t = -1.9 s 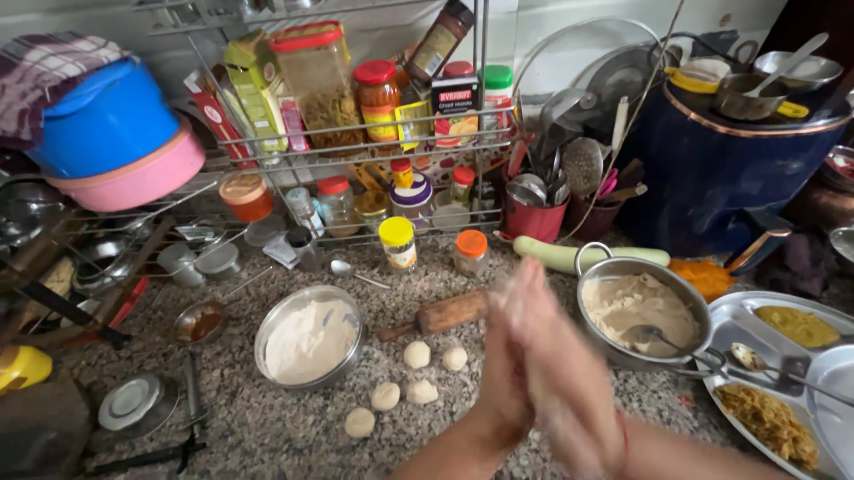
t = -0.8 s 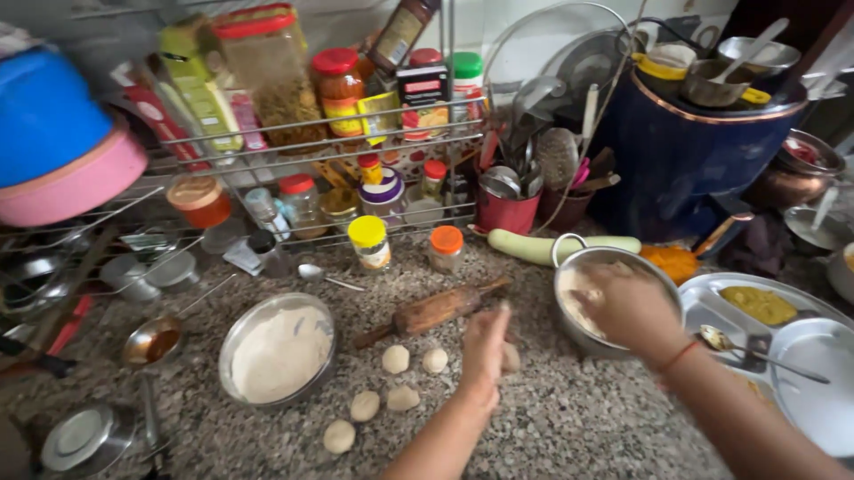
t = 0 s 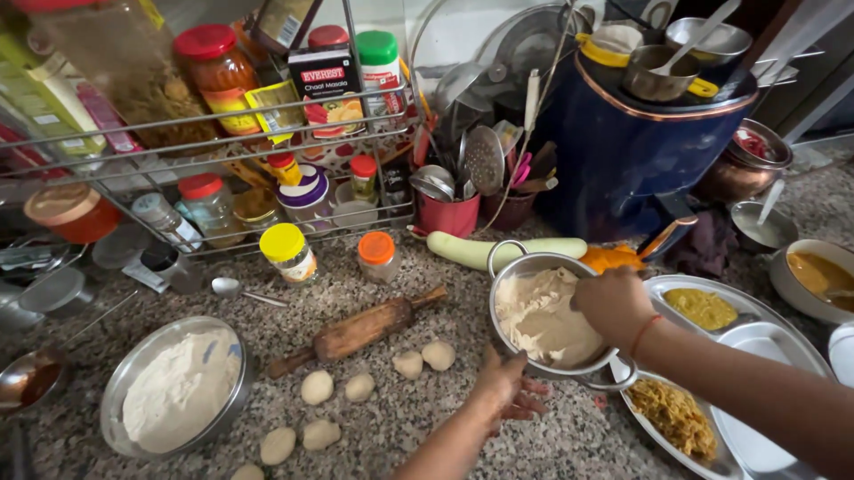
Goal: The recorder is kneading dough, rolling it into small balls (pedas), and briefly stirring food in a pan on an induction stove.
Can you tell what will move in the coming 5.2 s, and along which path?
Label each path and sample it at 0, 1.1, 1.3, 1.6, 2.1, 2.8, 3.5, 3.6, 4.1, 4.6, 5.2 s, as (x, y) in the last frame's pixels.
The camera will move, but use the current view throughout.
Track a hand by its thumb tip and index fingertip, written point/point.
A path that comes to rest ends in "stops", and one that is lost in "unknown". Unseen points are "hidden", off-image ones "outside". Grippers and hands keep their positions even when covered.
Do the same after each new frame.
steel pot of dough: (550, 315) (542, 302) (546, 304) (540, 300) (540, 310) (544, 325) stops
metal scooping spoon: hidden hidden hidden hidden (553, 247) (576, 282) (614, 346) (620, 355) (566, 349) stops
dough ball: (247, 473) (247, 473) (247, 473) (247, 473) (247, 473) (247, 473) (247, 473) (247, 473) (247, 473) outside hidden
rough dough lump: hidden (542, 320) (545, 327) (529, 287) (531, 250) (473, 419) (360, 439) (372, 457) outside stops
left hand: (522, 353)/(512, 342) (525, 348)/(485, 321) (526, 347)/(488, 321) (517, 350)/(482, 331) (512, 345)/(456, 327) (448, 358)/(468, 333) (322, 400)/(352, 377) (350, 417)/(359, 390) outside/(193, 444) outside outside/(57, 448)
right hand: (588, 305)/(580, 312) (562, 313)/(571, 316) (560, 322)/(562, 322) (552, 298)/(546, 305) (572, 262)/(584, 262) (599, 307)/(597, 290) (546, 353)/(549, 330) (521, 369)/(518, 336) (422, 412)/(414, 424) outside outside

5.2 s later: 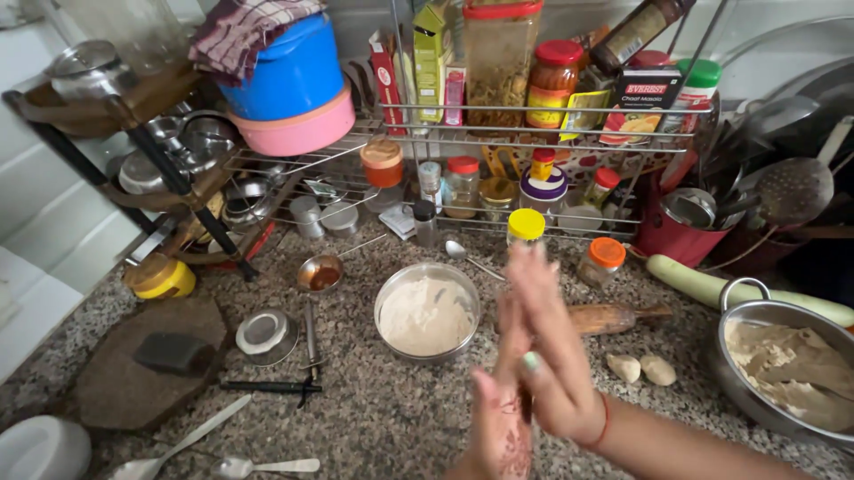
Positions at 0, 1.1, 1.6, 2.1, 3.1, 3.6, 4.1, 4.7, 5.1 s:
dough ball: hidden (681, 405) (686, 330) (583, 386) (530, 403) hidden hidden hidden hidden
left hand: (475, 366)/(517, 282) (468, 348)/(528, 270) (631, 321)/(632, 230) (492, 322)/(578, 291) (492, 358)/(519, 368) (590, 344)/(613, 303) (656, 386)/(694, 274) (571, 356)/(627, 268) (574, 411)/(581, 309)
right hand: (516, 367)/(500, 286) (649, 389)/(617, 228) (803, 238)/(723, 166) (627, 394)/(609, 358) (657, 429)/(660, 419) (659, 410)/(640, 338) outside/(683, 391) outside/(682, 337) (667, 378)/(588, 263)

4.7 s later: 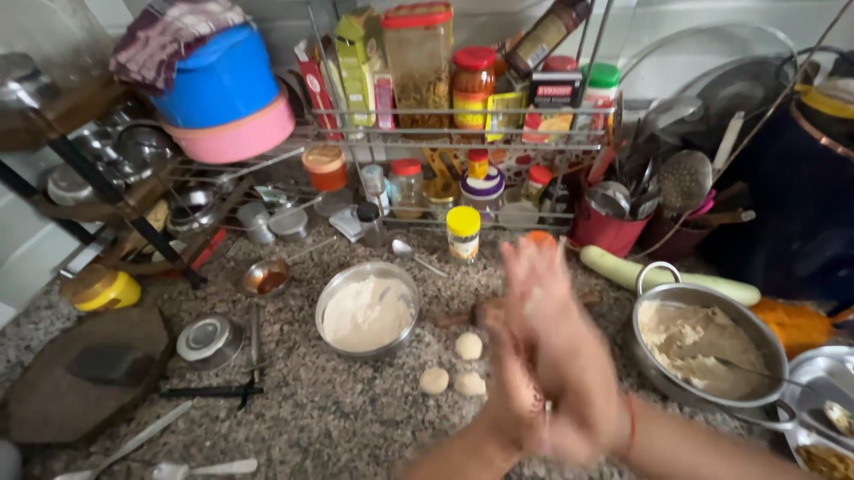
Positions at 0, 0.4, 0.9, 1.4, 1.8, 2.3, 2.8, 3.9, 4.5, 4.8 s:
dough ball: hidden hidden (376, 396) (358, 385) stops
dough ball: (434, 381) (434, 381) (434, 381) (409, 366) (447, 363) (604, 348) (636, 339) (526, 391) (423, 354) (450, 363)
left hand: (446, 319)/(508, 240) (452, 369)/(465, 279) (371, 366)/(368, 350) (394, 364)/(392, 343) (383, 276)/(452, 216) (579, 349)/(487, 173) (488, 330)/(506, 170) (529, 430)/(522, 415) (406, 343)/(422, 338) (438, 351)/(456, 321)
right hand: (528, 424)/(523, 292) (509, 328)/(460, 235) (466, 375)/(457, 358) (424, 391)/(410, 366) (494, 388)/(463, 305) (776, 269)/(640, 153) (755, 264)/(619, 158) (565, 420)/(553, 398) (597, 396)/(588, 384) (588, 399)/(585, 362)

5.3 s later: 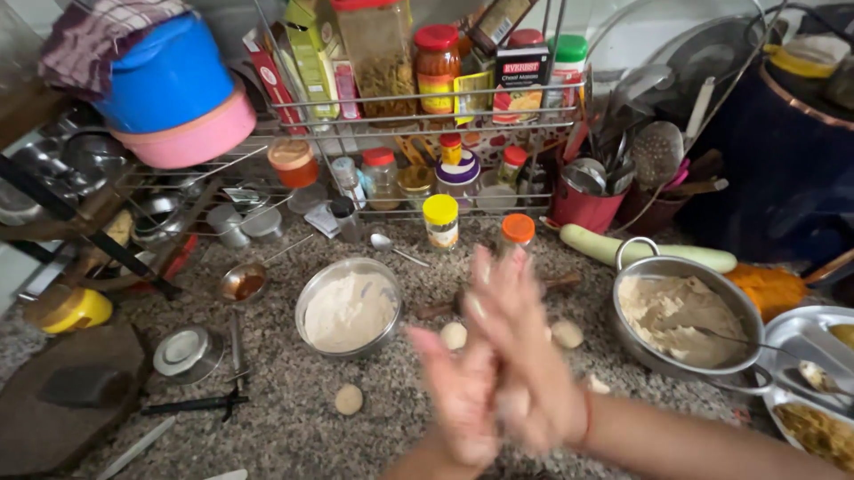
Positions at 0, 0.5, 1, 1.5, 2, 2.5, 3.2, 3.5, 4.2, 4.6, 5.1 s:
dough ball: (448, 375) (464, 371) (484, 366) (430, 376) (380, 386) stops
dough ball: hidden hidden hidden (459, 371) (482, 378) (551, 400) (597, 296) (555, 335) (477, 295) (507, 392) (488, 369)
left hand: (437, 364)/(506, 274) (428, 386)/(521, 284) (487, 406)/(430, 312) (399, 353)/(378, 339) (432, 330)/(460, 297) (458, 303)/(531, 174) (511, 382)/(498, 150) (406, 285)/(442, 151) (425, 269)/(477, 239) (524, 392)/(530, 413) (492, 348)/(505, 313)
right hand: (488, 376)/(479, 316) (506, 401)/(496, 285) (500, 338)/(475, 244) (463, 380)/(456, 369) (461, 404)/(441, 368) (556, 397)/(559, 281) (582, 416)/(597, 147) (681, 260)/(551, 186) (521, 300)/(501, 265) (554, 386)/(540, 362) (581, 385)/(564, 406)

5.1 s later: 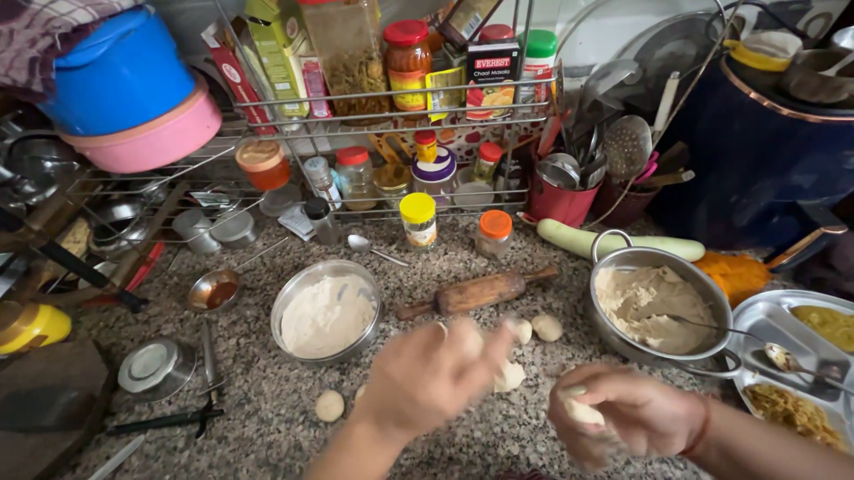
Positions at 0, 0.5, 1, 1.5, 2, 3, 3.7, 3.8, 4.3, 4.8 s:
dough ball: (471, 374) (452, 354) (461, 367) (474, 388) (439, 386) (386, 384) stops
dough ball: (430, 341) (430, 341) (430, 341) (429, 339) (428, 338) hidden (523, 356) (519, 330) (535, 351) (427, 333)
left hand: (475, 353)/(488, 316) (440, 335)/(443, 297) (491, 319)/(515, 285) (363, 326)/(414, 263) (377, 330)/(371, 322) (443, 291)/(456, 210) (414, 375)/(395, 177) (408, 360)/(433, 177) (406, 362)/(429, 203) (383, 290)/(447, 266)
right hand: (565, 383)/(549, 405) (565, 403)/(581, 344) (500, 402)/(471, 352) (475, 413)/(482, 291) (439, 356)/(442, 343) (509, 289)/(496, 207) (644, 243)/(504, 208) (605, 254)/(506, 191) (595, 237)/(524, 186) (492, 330)/(468, 286)

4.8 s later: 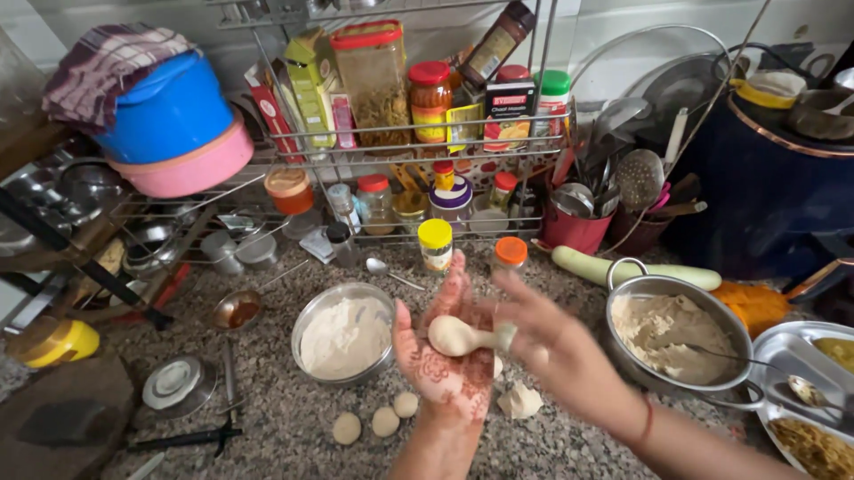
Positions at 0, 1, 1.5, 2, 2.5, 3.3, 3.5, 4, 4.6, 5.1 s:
dough ball: (454, 335) (447, 337) (422, 355) (407, 362) stops
dough ball: (482, 362) (482, 362) (482, 362) (492, 367) (500, 364) (546, 346) (536, 342) (507, 386) (528, 383) (530, 432)
small dough scrap: hidden hidden (588, 398) (584, 407) hidden hidden hidden (584, 408) (564, 390) hidden
left hand: (401, 308)/(463, 286) (461, 352)/(467, 328) (425, 350)/(426, 348) (491, 382)/(491, 349) (478, 329)/(540, 309) (442, 323)/(497, 258) (540, 411)/(524, 301) (511, 392)/(513, 379) (536, 385)/(541, 381) (542, 453)/(543, 454)
right hand: (507, 348)/(484, 305) (588, 378)/(568, 405) (591, 389)/(590, 385) (577, 388)/(578, 382) (516, 376)/(511, 331) (545, 399)/(544, 274) (537, 385)/(515, 290) (587, 416)/(574, 389) (567, 401)/(555, 381) (566, 443)/(552, 432)

